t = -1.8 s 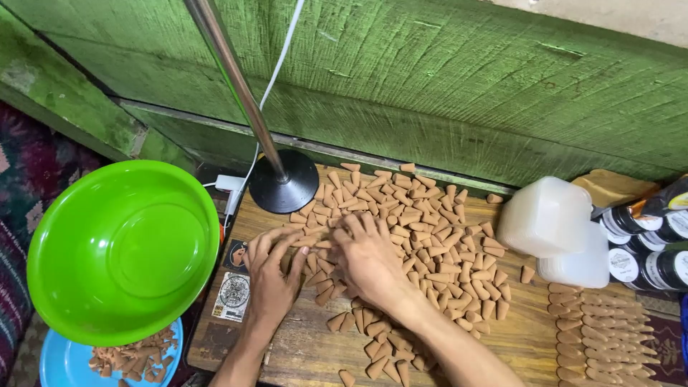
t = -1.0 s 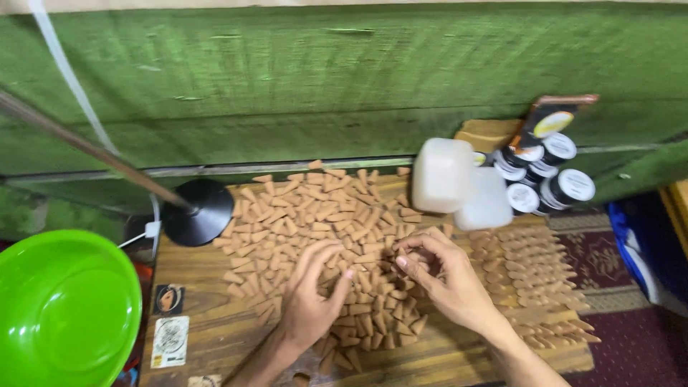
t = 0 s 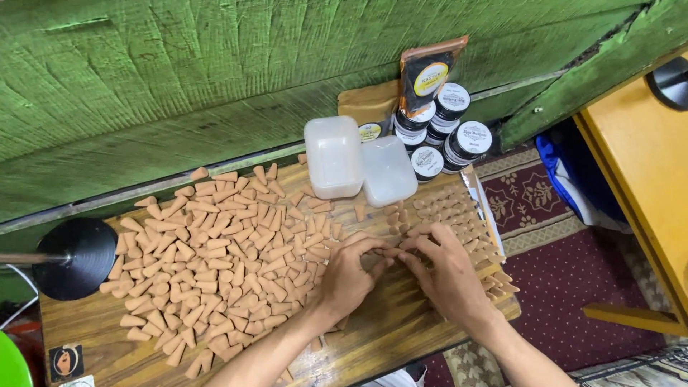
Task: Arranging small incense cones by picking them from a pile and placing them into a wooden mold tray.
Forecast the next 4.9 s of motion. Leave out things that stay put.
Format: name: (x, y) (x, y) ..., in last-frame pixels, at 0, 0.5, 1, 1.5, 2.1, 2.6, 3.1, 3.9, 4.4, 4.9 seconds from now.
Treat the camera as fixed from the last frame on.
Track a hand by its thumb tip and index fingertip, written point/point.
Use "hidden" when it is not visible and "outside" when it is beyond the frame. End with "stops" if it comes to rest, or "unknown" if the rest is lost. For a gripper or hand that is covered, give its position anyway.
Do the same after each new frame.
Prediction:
tan incense cone: (385, 252) (387, 240) (390, 236) (392, 236) (393, 237) hidden hidden hidden hidden hidden
tan incense cone: (398, 249) (403, 239) (404, 234) (404, 234) (405, 234) hidden hidden hidden hidden hidden
left hand: (394, 260)/(393, 246) (391, 256)/(393, 242) (391, 258)/(393, 245) (391, 257)/(392, 248) (396, 248)/(398, 237) (295, 338)/(265, 275) (273, 382)/(203, 314) (250, 367)/(210, 308) (174, 253)/(163, 232) (181, 207)/(183, 230)
right hand: (402, 257)/(401, 247) (408, 246)/(408, 243) (409, 244)/(407, 242) (411, 244)/(406, 241) (407, 244)/(406, 234) (326, 272)/(335, 231) (304, 230)/(314, 204) (312, 219)/(314, 205) (267, 254)/(271, 248) (262, 263)/(256, 248)

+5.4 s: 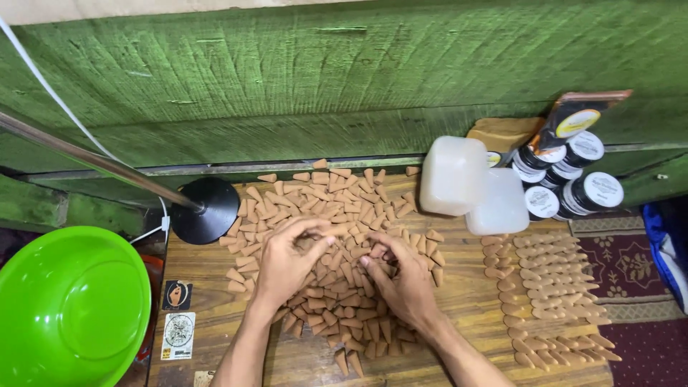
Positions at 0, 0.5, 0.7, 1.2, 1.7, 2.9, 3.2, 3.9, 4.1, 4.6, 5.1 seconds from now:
tan incense cone: (334, 231) (446, 270) (503, 285) (503, 295) (502, 292) (499, 281) (500, 281) (504, 276) hidden hidden hidden
tan incense cone: (376, 252) (461, 277) (517, 289) (528, 299) (523, 295) (515, 283) (515, 283) (516, 277) hidden hidden hidden
left hand: (330, 241)/(331, 227) (448, 280)/(445, 262) (509, 296)/(508, 286) (503, 311)/(506, 296) (508, 306)/(501, 270) (499, 307)/(501, 275) (503, 303)/(500, 273) (501, 312)/(499, 271) (432, 307)/(431, 265) (394, 369)/(386, 304) (364, 288)/(351, 253)
right hand: (365, 262)/(367, 236) (453, 283)/(453, 263) (512, 291)/(505, 282) (520, 299)/(517, 299) (522, 299)/(518, 297) (515, 291)/(513, 292) (511, 294)/(510, 284) (501, 295)/(506, 285) (463, 292)/(467, 274) (406, 290)/(416, 261) (375, 257)/(376, 243)

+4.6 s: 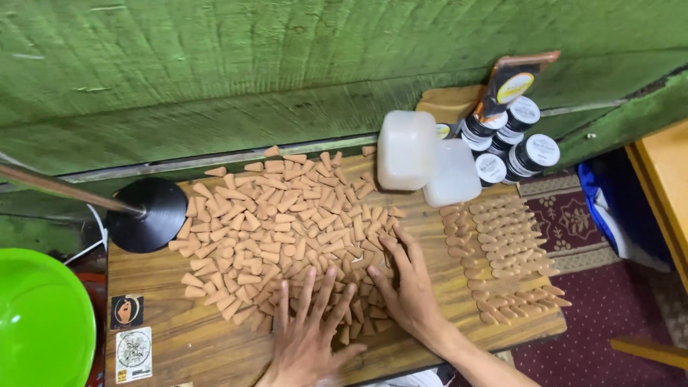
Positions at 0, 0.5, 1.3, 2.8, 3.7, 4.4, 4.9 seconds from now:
tan incense cone: hidden (322, 262) (359, 275) (458, 266) (461, 262) (464, 257) hidden
tan incense cone: hidden (331, 237) (368, 282) (471, 265) (474, 262) (483, 259) hidden
left hand: (367, 349)/(353, 285) (328, 273)/(312, 240) (355, 280)/(363, 258) (462, 276)/(463, 267) (466, 274)/(465, 261) (469, 279)/(463, 258) (341, 233)/(335, 211)
right hand: (371, 269)/(378, 239) (337, 241)/(336, 227) (365, 292)/(368, 282) (471, 269)/(473, 271) (475, 269)/(475, 253) (492, 270)/(493, 253) (376, 242)/(371, 228)

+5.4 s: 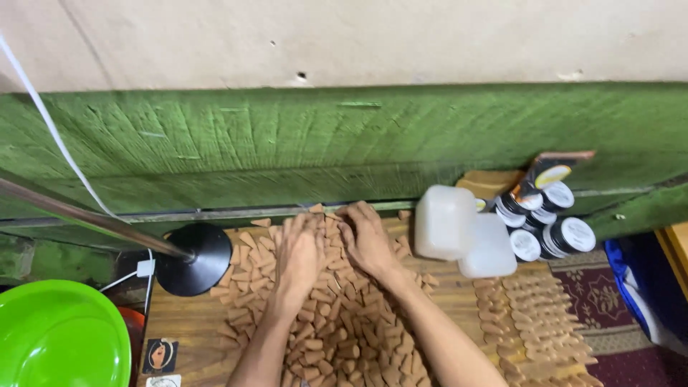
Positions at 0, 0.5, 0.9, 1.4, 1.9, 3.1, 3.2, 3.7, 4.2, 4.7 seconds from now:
tan incense cone: hidden (326, 226) (328, 209) (409, 280) (513, 371) (506, 364) (503, 360) (505, 356) (505, 356) hidden
tan incense cone: hidden (336, 213) (345, 205) (420, 283) (518, 368) (513, 363) (512, 362) (516, 363) (516, 363) hidden
left hand: (320, 237)/(322, 227) (322, 238)/(333, 222) (325, 219)/(327, 203) (408, 287)/(414, 275) (509, 374)/(510, 358) (496, 367)/(496, 350) (495, 366)/(493, 349) (493, 366)/(492, 358) (497, 368)/(497, 343) (504, 368)/(505, 335)
right hand: (342, 223)/(335, 215) (338, 221)/(337, 211) (349, 218)/(347, 201) (416, 290)/(417, 275) (518, 374)/(511, 360) (512, 370)/(507, 361) (511, 368)/(507, 358) (522, 375)/(521, 353) (521, 377)/(526, 341) (513, 377)/(521, 333)

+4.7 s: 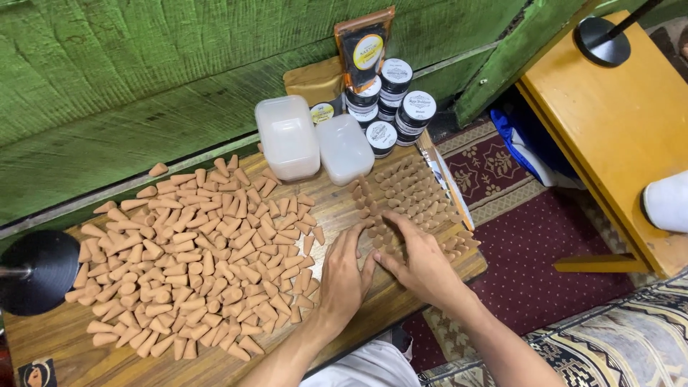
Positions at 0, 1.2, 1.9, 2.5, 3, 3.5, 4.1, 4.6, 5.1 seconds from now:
tan incense cone: hidden hidden hidden hidden hidden (126, 245) (186, 259) (345, 279) (380, 263)
tan incense cone: hidden hidden hidden hidden hidden (162, 207) (194, 247) (356, 281) (392, 261)
left hand: (375, 249)/(368, 221) (233, 251)/(220, 235) (158, 247)/(141, 232) (136, 247)/(129, 241) (139, 246)/(123, 243) (139, 246)/(123, 241) (192, 265)/(188, 252) (357, 284)/(350, 271) (389, 273)/(383, 259)
right hand: (377, 253)/(382, 212) (251, 243)/(249, 234) (199, 238)/(196, 228) (182, 210)/(182, 212) (167, 212)/(180, 208) (174, 221)/(180, 219) (191, 254)/(194, 249) (352, 284)/(346, 277) (389, 269)/(388, 263)

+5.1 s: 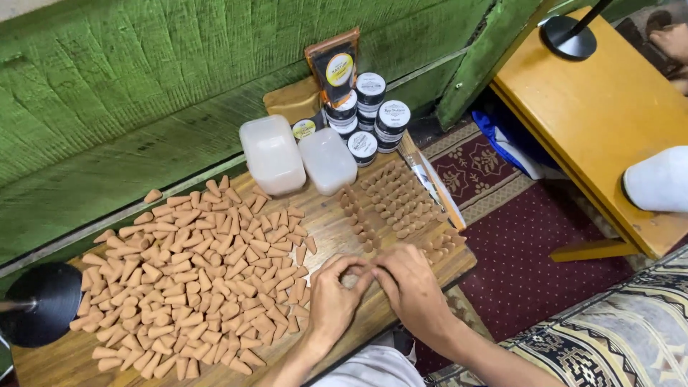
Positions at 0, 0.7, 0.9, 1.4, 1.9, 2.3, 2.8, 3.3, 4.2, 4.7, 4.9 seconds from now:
tan incense cone: hidden hidden hidden hidden hidden hidden hidden hidden (169, 245) (168, 228) (165, 231)
left hand: (376, 276)/(369, 264) (376, 267)/(361, 249) (372, 268)/(359, 246) (372, 268)/(360, 246) (329, 268)/(313, 248) (136, 284)/(121, 278) (103, 248)/(117, 232) (107, 243)/(121, 231) (147, 236)/(149, 220) (144, 234)/(145, 230) (156, 235)/(156, 231)
right hand: (373, 273)/(372, 267) (376, 256)/(379, 251) (375, 258)/(379, 254) (376, 258)/(377, 248) (332, 263)/(332, 255) (237, 277)/(243, 268) (153, 261)/(146, 253) (165, 258)/(159, 248) (169, 250)/(160, 236) (161, 240)/(159, 232) (158, 243)/(159, 237)

